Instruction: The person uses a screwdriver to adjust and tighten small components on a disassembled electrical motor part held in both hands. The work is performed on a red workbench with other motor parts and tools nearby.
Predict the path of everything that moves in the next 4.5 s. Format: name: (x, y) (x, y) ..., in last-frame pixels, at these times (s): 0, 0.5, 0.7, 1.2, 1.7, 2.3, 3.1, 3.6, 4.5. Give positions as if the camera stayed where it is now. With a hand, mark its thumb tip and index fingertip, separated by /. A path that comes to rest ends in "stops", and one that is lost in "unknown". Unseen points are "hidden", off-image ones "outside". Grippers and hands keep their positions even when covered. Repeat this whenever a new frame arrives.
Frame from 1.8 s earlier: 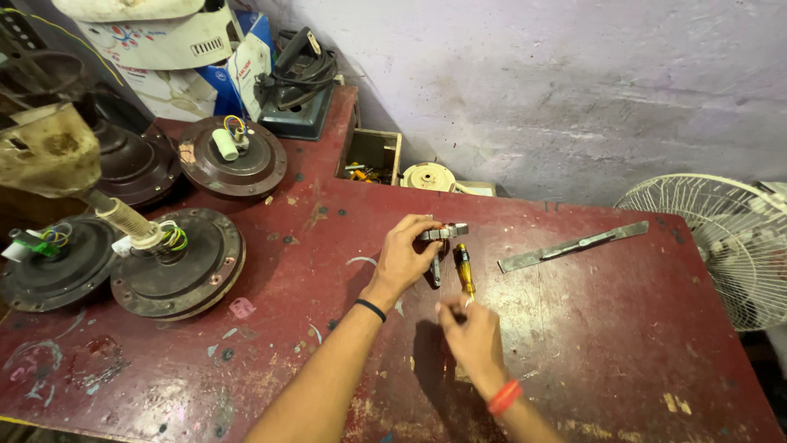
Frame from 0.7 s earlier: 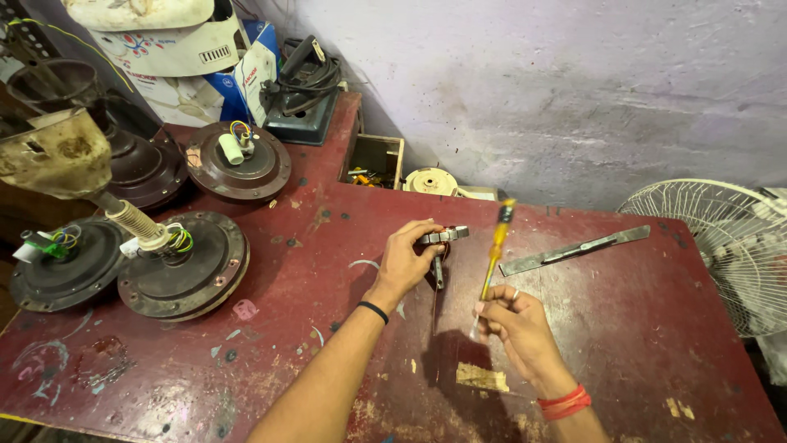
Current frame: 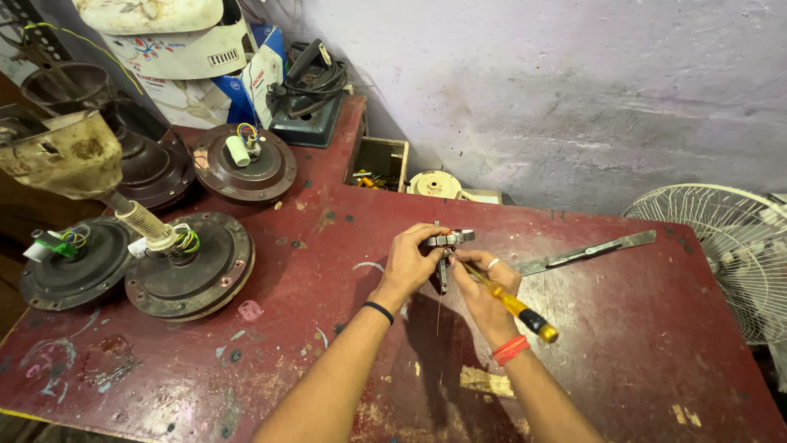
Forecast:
metal motor stator with shaft and copper windings: (446, 240) (445, 241) (445, 241) (443, 241) (444, 237) (444, 234) (437, 239) stops
yellow-handled screwdriver: (502, 295) (514, 286) (507, 307) (506, 304) (524, 280) (529, 235) (517, 251) (491, 261) (504, 205)
left hand: (441, 249)/(445, 231) (444, 250)/(445, 232) (446, 250)/(445, 232) (441, 249)/(441, 232) (442, 246)/(442, 229) (443, 244)/(434, 227) (424, 251)/(433, 225) stops
right hand: (455, 262)/(458, 255) (460, 255)/(462, 254) (457, 262)/(461, 262) (457, 262)/(462, 265) (467, 252)/(472, 255) (472, 214)/(473, 206) (454, 241)/(453, 234) (443, 247)/(440, 239) (455, 235)/(453, 234)

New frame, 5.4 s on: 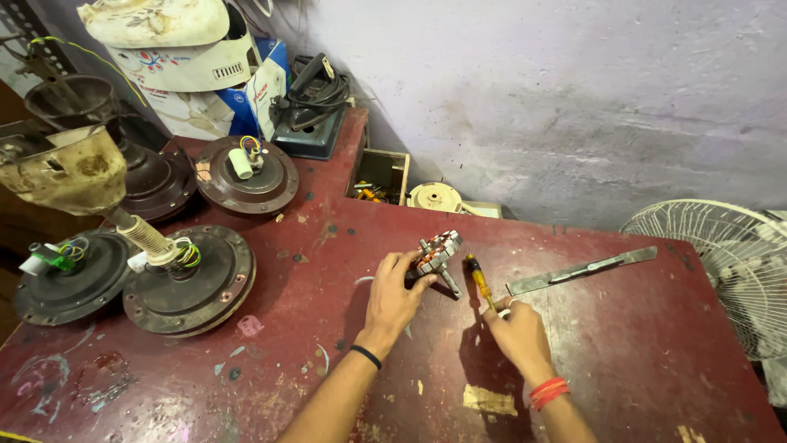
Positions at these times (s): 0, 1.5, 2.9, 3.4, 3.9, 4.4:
left hand: (433, 278)/(418, 254) (441, 276)/(447, 246) stops
right hand: (491, 311)/(496, 310) (447, 296)/(445, 296) (461, 270)/(462, 270) (453, 299)/(454, 301) (438, 339)/(442, 338) (447, 269)/(452, 250)

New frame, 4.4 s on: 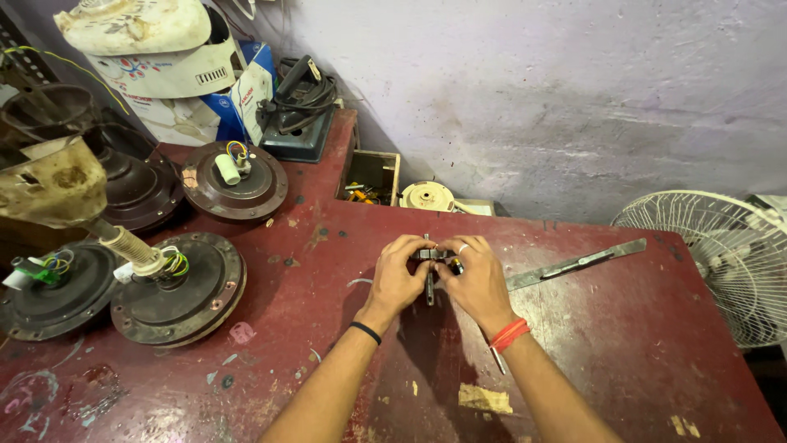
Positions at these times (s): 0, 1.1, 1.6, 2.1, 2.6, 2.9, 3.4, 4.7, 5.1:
yellow-handled screwdriver: (475, 310) (532, 311) (491, 208) (457, 194) (442, 186) (441, 187) (424, 186) (473, 249) (455, 266)
left hand: (432, 263)/(431, 245) (420, 268)/(417, 249) (415, 263)/(417, 248) (412, 261)/(415, 251) (411, 261)/(413, 250) (413, 261)/(412, 249) (416, 263)/(418, 247) (428, 258)/(423, 235) (434, 258)/(423, 237)
right hand: (438, 266)/(442, 246) (479, 304)/(480, 298) (448, 226)/(446, 226) (433, 224)/(433, 226) (426, 222)/(427, 222) (425, 221)/(426, 222) (419, 225)/(420, 223) (479, 274)/(486, 273) (473, 275)/(480, 276)

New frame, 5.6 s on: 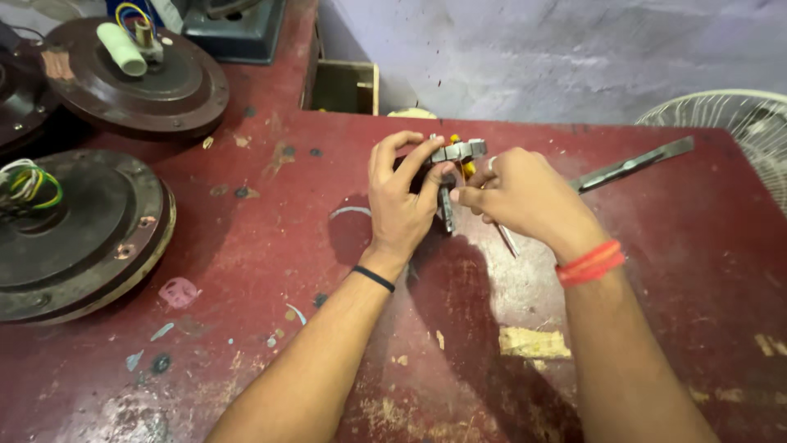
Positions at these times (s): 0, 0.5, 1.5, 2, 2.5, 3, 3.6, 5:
metal motor stator with shaft and copper windings: (453, 155) (451, 164) (431, 168) (442, 170) (439, 168) (444, 165) (444, 165) (455, 160)
left hand: (449, 164)/(439, 136) (438, 203)/(455, 195) (447, 178)/(433, 149) (427, 176)/(443, 153) (433, 176)/(429, 144) (440, 184)/(432, 154) (438, 182)/(433, 152) (442, 177)/(440, 146)
right hand: (469, 191)/(482, 195) (474, 228)/(480, 230) (450, 162)/(462, 155) (454, 164)/(457, 155) (455, 178)/(457, 175) (459, 182)/(465, 197) (454, 191)/(459, 210) (466, 177)/(462, 139)

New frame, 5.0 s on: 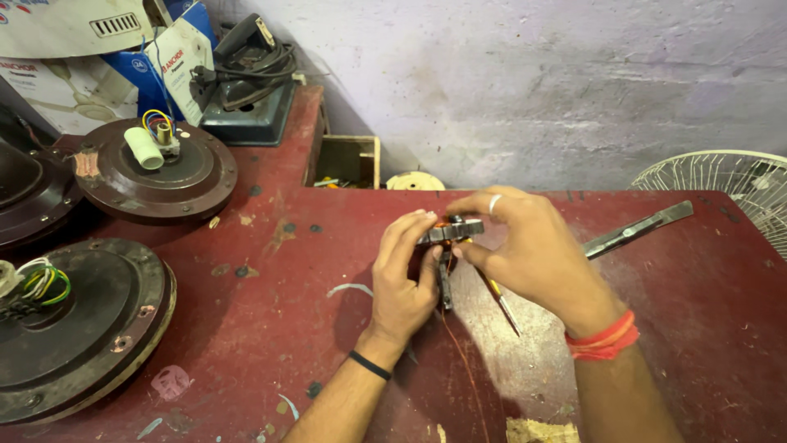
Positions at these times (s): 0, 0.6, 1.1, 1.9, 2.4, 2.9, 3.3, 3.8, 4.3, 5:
metal motor stator with shaft and copper windings: (449, 233) (453, 233) (447, 235) (442, 250) (439, 243) (444, 234) stops
left hand: (437, 248)/(432, 219) (439, 245)/(435, 220) (441, 262)/(459, 230) (430, 268)/(444, 237) (435, 243)/(435, 228) (433, 243)/(430, 218) (441, 250)/(430, 218) (441, 251)/(431, 219) (435, 252)/(425, 226) (438, 249)/(428, 225)
right hand: (460, 251)/(454, 214) (452, 245)/(449, 219) (456, 269)/(470, 262) (456, 220)/(458, 215) (448, 214)/(450, 210) (459, 257)/(466, 274) (471, 232)/(476, 242) (460, 238)/(467, 254) (450, 253)/(461, 270) (451, 323)/(459, 320)

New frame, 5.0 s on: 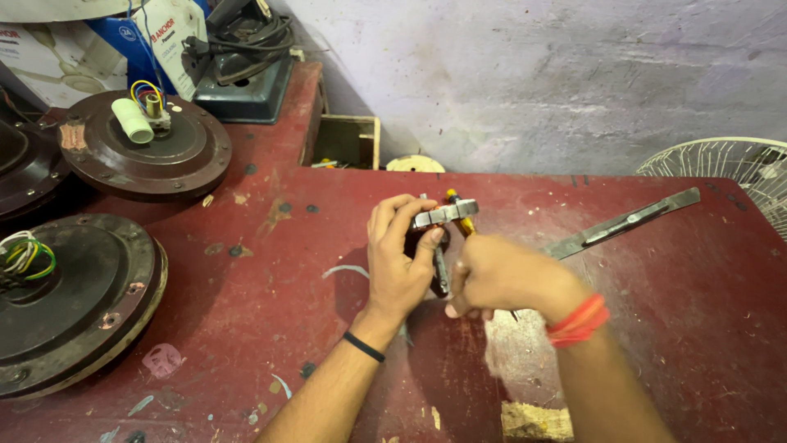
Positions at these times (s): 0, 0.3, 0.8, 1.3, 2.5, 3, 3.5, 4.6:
metal motor stator with shaft and copper windings: (443, 217) (444, 217) (444, 218) (450, 214) (440, 231) (440, 233) (441, 216) (444, 215)
left hand: (439, 230)/(430, 206) (437, 232)/(432, 204) (432, 229)/(429, 205) (436, 229)/(437, 203) (437, 253)/(443, 210) (439, 254)/(442, 207) (437, 227)/(429, 201) (446, 227)/(435, 202)
right hand: (451, 306)/(459, 302) (468, 223)/(470, 197) (449, 226)/(444, 205) (471, 239)/(482, 233) (452, 193)/(454, 196) (448, 191)/(446, 192) (451, 233)/(457, 246) (456, 285)/(459, 299)

